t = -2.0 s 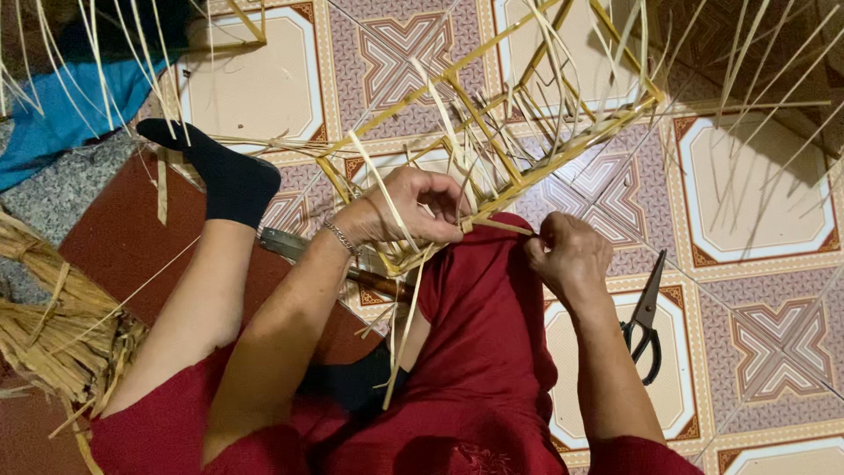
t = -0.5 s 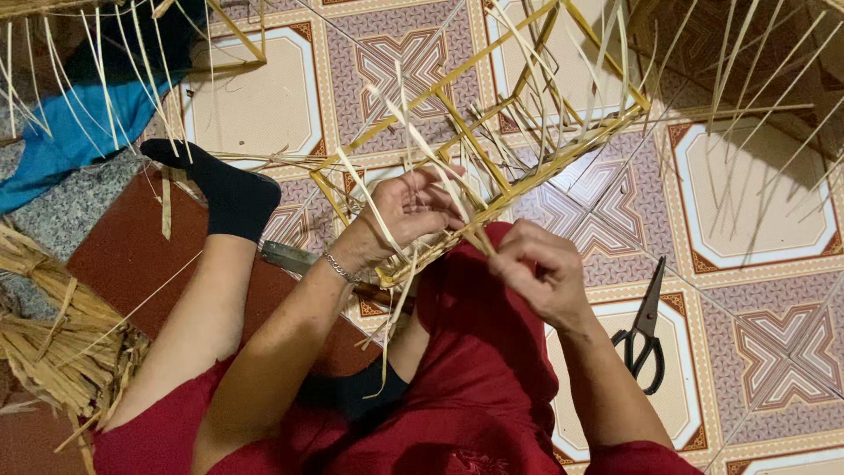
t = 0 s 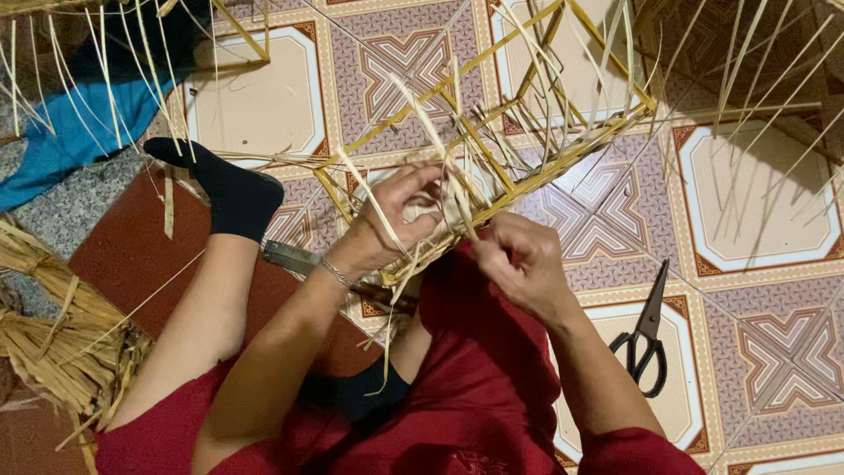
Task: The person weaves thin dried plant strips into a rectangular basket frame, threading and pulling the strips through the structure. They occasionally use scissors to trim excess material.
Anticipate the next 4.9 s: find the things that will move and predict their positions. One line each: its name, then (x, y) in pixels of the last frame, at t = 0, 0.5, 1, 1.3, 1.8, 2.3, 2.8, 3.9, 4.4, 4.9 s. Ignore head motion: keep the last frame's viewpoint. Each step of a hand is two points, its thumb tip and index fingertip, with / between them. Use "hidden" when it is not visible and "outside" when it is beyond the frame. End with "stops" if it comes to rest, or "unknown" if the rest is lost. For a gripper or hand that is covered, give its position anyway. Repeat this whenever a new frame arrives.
short dried weaving strip: (464, 211) (459, 183) (463, 194) (469, 199) (490, 226) (499, 234) (509, 237) (477, 219) (474, 205) (466, 192)
left hand: (442, 213)/(446, 174) (441, 192)/(456, 183) (472, 215)/(465, 200) (470, 216)/(474, 203) (460, 226)/(477, 207) (472, 224)/(476, 209) (468, 206)/(462, 204) (447, 170)/(473, 186) (459, 218)/(474, 197) (446, 198)/(468, 174)
right hand: (479, 239)/(496, 262) (510, 220)/(511, 217) (486, 228)/(498, 225) (486, 227)/(497, 219) (502, 229)/(508, 230) (520, 250)/(525, 253) (542, 251)/(551, 247) (491, 245)/(492, 247) (476, 216)/(485, 234) (498, 229)/(505, 222)

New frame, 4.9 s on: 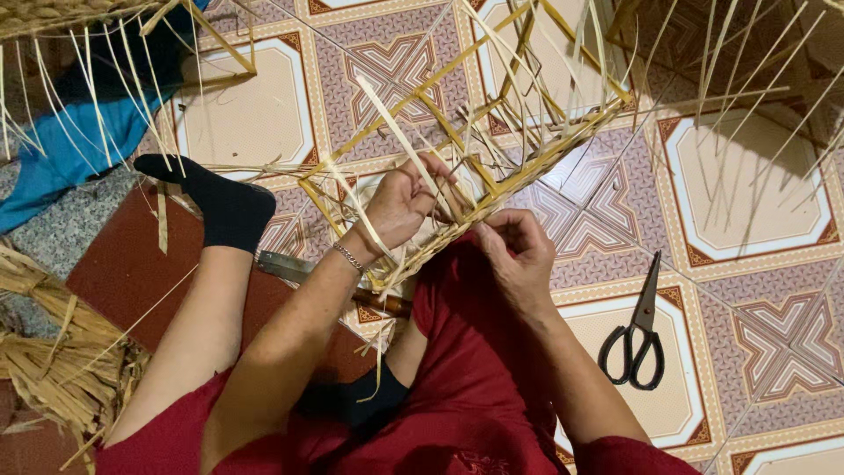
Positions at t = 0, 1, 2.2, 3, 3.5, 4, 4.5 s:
short dried weaving strip: (451, 195) (450, 198) (478, 229) (477, 228) (494, 222) (454, 197) (450, 191)
left hand: (432, 202)/(452, 178) (458, 214)/(455, 186) (448, 218)/(459, 200) (460, 229)/(461, 220) (441, 212)/(462, 201) (454, 218)/(460, 162) (446, 190)/(462, 168)
right hand: (483, 230)/(490, 224) (474, 221)/(486, 217) (490, 236)/(499, 241) (492, 237)/(496, 232) (514, 235)/(487, 216) (464, 213)/(477, 221) (484, 213)/(490, 210)

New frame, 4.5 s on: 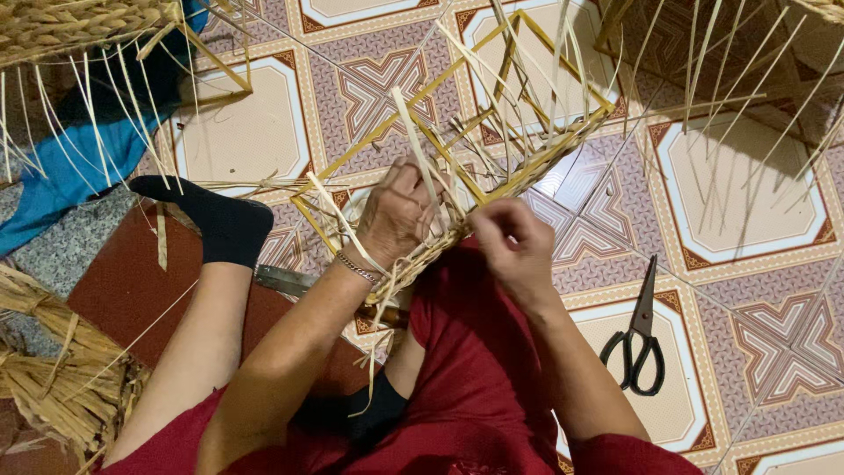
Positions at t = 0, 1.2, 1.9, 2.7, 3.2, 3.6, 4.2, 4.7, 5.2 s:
short dried weaving strip: (442, 198) (456, 217) (455, 225) (482, 221) (491, 228) (463, 204) (463, 195) (448, 188) (448, 200)
left hand: (438, 197)/(452, 175) (463, 204)/(456, 199) (450, 219)/(460, 206) (457, 238)/(464, 215) (458, 206)/(458, 209) (452, 211)/(465, 193) (434, 215)/(460, 194) (449, 200)/(451, 172) (440, 209)/(441, 202)
right hand: (475, 218)/(481, 215) (475, 219)/(485, 212) (470, 221)/(476, 220) (508, 219)/(513, 224) (523, 227)/(530, 230) (497, 205)/(495, 206) (491, 194)/(487, 195) (505, 207)/(510, 195) (476, 215)/(491, 210)

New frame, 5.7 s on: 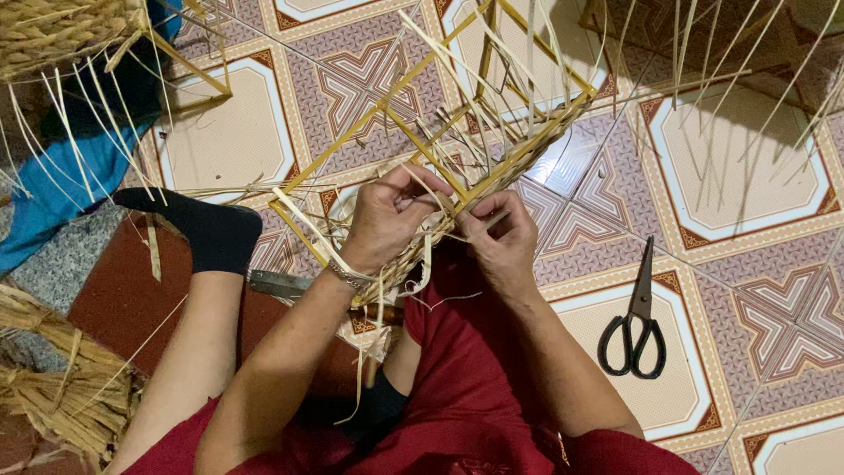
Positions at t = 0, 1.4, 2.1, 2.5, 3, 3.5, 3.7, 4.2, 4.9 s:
short dried weaving strip: (448, 218) (465, 233) (456, 199) (435, 189) (432, 192) (448, 206) (452, 209) (458, 215) (485, 211)
left hand: (434, 200)/(438, 190) (454, 230)/(454, 213) (449, 208)/(456, 192) (449, 198)/(444, 181) (443, 205)/(442, 195) (447, 206)/(454, 190) (451, 209)/(454, 198) (449, 214)/(455, 203) (452, 215)/(463, 207)
right hand: (463, 216)/(477, 213) (477, 246)/(479, 243) (477, 203)/(473, 199) (488, 211)/(493, 205) (470, 215)/(481, 215) (470, 214)/(485, 213) (471, 217)/(481, 212) (466, 228)/(476, 212) (508, 212)/(505, 214)

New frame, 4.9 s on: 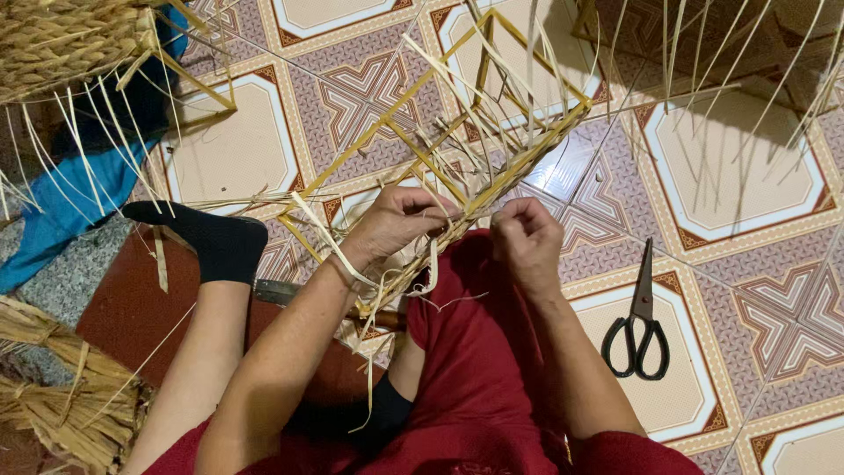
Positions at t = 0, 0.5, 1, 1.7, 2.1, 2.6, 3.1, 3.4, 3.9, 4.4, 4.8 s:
yellow rectangular basket frame, partly woven: (442, 158) (439, 156) (436, 155) (433, 152) (433, 150) (433, 149) (440, 147) (435, 152) (454, 143) (450, 139) (458, 130)
short dried weaving strip: (480, 215) (477, 239) (457, 215) (452, 213) (452, 213) (450, 216) (465, 207) (453, 208) hidden hidden hidden
left hand: (447, 220)/(457, 212) (446, 216)/(454, 203) (443, 217)/(446, 208) (443, 212)/(446, 203) (448, 212)/(446, 206) (446, 211)/(447, 206) (444, 208)/(451, 206) (423, 205)/(445, 202) (359, 325)/(347, 281) (349, 280)/(327, 257) (336, 259)/(326, 247)
right hand: (502, 216)/(499, 217) (447, 211)/(453, 204) (470, 224)/(478, 220) (462, 218)/(474, 215) (462, 219)/(472, 212) (457, 230)/(463, 215) (479, 208)/(485, 209) (465, 213)/(475, 204) (469, 204)/(481, 213) (470, 219)/(471, 226) (469, 214)/(474, 219)

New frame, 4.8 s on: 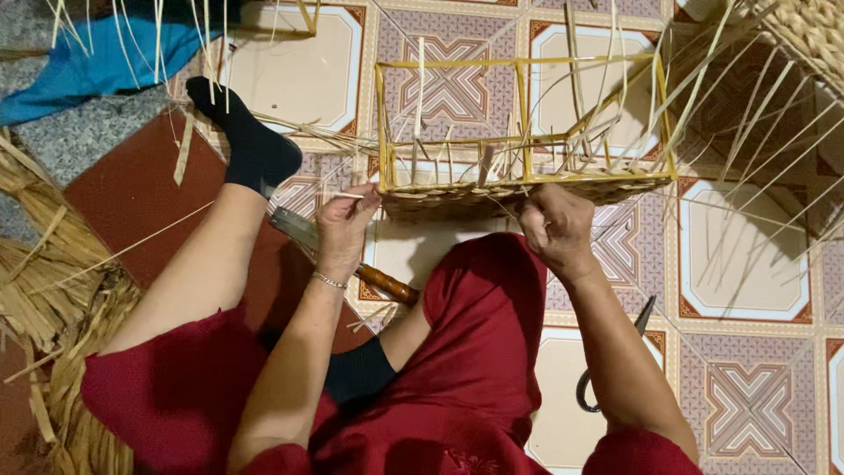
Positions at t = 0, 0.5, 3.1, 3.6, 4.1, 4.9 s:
yellow rectangular basket frame, partly woven: (525, 139) (577, 134) (554, 131) stops
long flat dried plant strip: hidden hidden (101, 311) (69, 374) (447, 263) (451, 271)
left hand: (379, 202)/(374, 187) (426, 171)/(402, 137) (155, 341)/(157, 331) (140, 435)/(141, 421) (432, 369)/(433, 351) (354, 231)/(364, 226)
right hand: (533, 204)/(537, 210) (547, 200)/(562, 191) unknown

